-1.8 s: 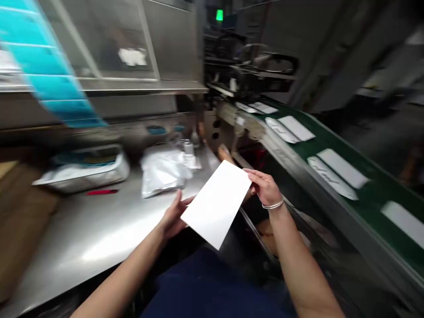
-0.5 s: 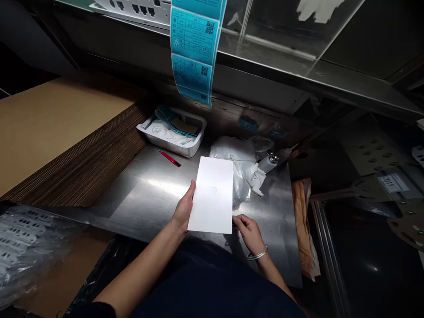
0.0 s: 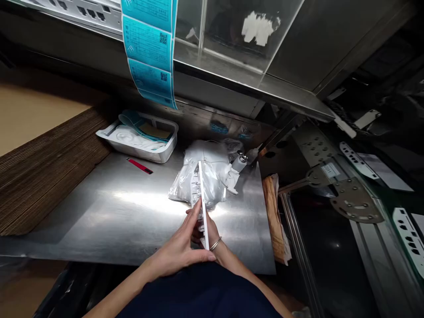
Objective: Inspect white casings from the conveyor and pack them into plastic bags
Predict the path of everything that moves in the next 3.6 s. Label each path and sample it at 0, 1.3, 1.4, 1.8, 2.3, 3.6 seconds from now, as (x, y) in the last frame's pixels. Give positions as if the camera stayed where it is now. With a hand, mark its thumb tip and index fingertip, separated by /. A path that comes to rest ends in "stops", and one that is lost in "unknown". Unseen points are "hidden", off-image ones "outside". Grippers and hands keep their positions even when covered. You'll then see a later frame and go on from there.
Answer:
white plastic casing: (202, 205) (191, 212) (196, 211) (167, 207) (73, 236) (151, 214)
left hand: (212, 254)/(199, 201) (175, 200)/(182, 200) (166, 201)/(167, 195) (174, 222)/(162, 185) (50, 238)/(112, 206) (135, 210)/(171, 196)
right hand: (202, 203)/(189, 216) (212, 206)/(208, 200) (202, 218)/(200, 209) (187, 206)/(174, 206) (139, 275)/(141, 277) (190, 193)/(194, 193)

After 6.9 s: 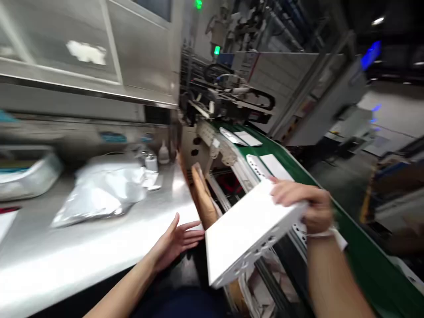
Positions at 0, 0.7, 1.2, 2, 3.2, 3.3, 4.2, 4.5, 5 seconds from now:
white plastic casing: (252, 231) (60, 229) (90, 212) (89, 203) (66, 232) (63, 231) (66, 203) (65, 197) (50, 200)
white wiping cloth: (150, 179) (150, 179) (150, 179) (150, 179) (144, 181) (144, 179) (154, 153) (152, 155) (55, 194)
right hand: (304, 211)/(293, 212) (96, 222)/(94, 224) (105, 206)/(112, 204) (110, 188)/(109, 191) (144, 180)/(144, 180) (144, 180)/(144, 179) (151, 159)/(150, 161) (149, 158)/(148, 160) (67, 197)/(53, 196)

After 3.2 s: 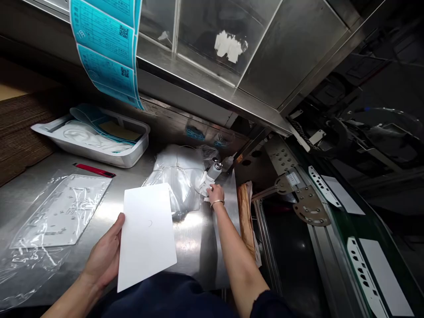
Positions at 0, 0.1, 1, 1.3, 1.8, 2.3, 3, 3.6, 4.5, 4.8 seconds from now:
white plastic casing: (147, 234) (146, 233) (156, 206) (158, 201) (150, 205) (146, 205) (179, 208) (174, 209) (176, 223) (174, 227)
white wiping cloth: (205, 186) (205, 183) (224, 161) (224, 165) (158, 201) (195, 192) (205, 189) stops
left hand: (128, 218)/(143, 212) (127, 217)/(143, 212) (142, 185)/(159, 188) (136, 183)/(153, 184) (135, 185)/(147, 184) (119, 189)/(138, 188) (181, 251)/(169, 203) (155, 200)/(166, 198) (155, 244)/(159, 199) (169, 247)/(160, 201)
right hand: (208, 189)/(207, 188) (207, 187)/(207, 187) (221, 168)/(217, 168) (220, 168)/(217, 167) (162, 207)/(152, 199) (199, 183)/(193, 176) (191, 200)/(180, 199) (199, 203)/(185, 202) (172, 230)/(168, 228) (169, 234)/(165, 233)

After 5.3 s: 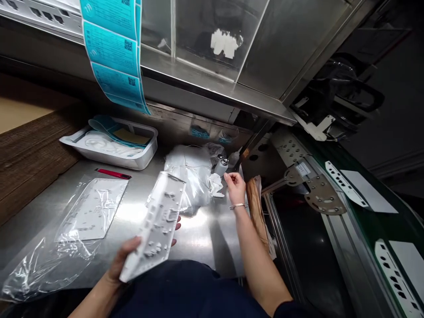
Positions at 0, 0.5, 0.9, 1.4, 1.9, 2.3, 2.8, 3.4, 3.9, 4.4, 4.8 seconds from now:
white plastic casing: (155, 226) (147, 210) (159, 194) (153, 188) (141, 189) (132, 189) (146, 195) (143, 189) (136, 193) (162, 204) (162, 195)
stack of clear plastic bags: (189, 177) (189, 177) (189, 177) (189, 177) (189, 177) (189, 177) (177, 180) (172, 178) (180, 170) stops
small white wad: (226, 175) (227, 179) (223, 163) (197, 175) (164, 199) (220, 187) hidden hidden hidden hidden hidden
left hand: (141, 237)/(161, 207) (117, 211)/(149, 189) (124, 197)/(165, 179) (111, 197)/(154, 176) (109, 200)/(144, 175) (123, 192)/(133, 181) (138, 195)/(137, 184) (137, 186)/(137, 177) (131, 194)/(123, 184) (142, 219)/(150, 196) (136, 205)/(157, 192)
right hand: (224, 179)/(223, 182) (227, 180)/(227, 177) (227, 163)/(225, 163) (197, 175)/(196, 169) (161, 198)/(156, 202) (220, 183)/(219, 183) (197, 168)/(203, 173) (188, 169)/(196, 170) (181, 199)/(181, 189) (174, 200)/(179, 199) (173, 194)/(175, 195)

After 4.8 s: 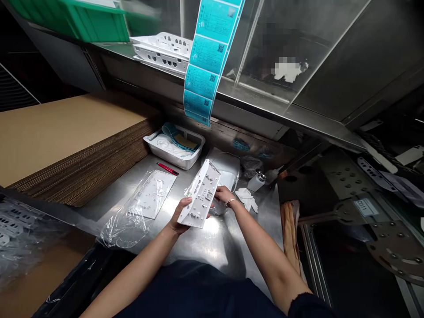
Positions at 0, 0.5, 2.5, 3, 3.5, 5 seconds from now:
white plastic casing: (201, 194) (198, 196) hidden (256, 244) stops
white plastic casing: hidden hidden hidden outside (223, 250) (240, 230)
clear plastic bag: (218, 192) (217, 188) hidden (257, 258) stops
right hand: (211, 195)/(211, 197) (225, 173)/(221, 175) unknown

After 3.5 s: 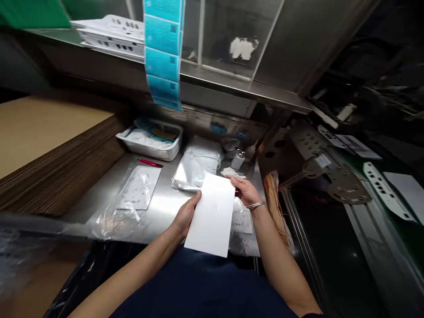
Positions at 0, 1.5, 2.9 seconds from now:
white plastic casing: (212, 215) (224, 196) (223, 203)
left hand: (203, 193)/(214, 198) (231, 235)/(221, 194) (201, 192)/(203, 194)
right hand: (233, 179)/(228, 175) (227, 196)/(209, 202) (229, 204)/(223, 204)

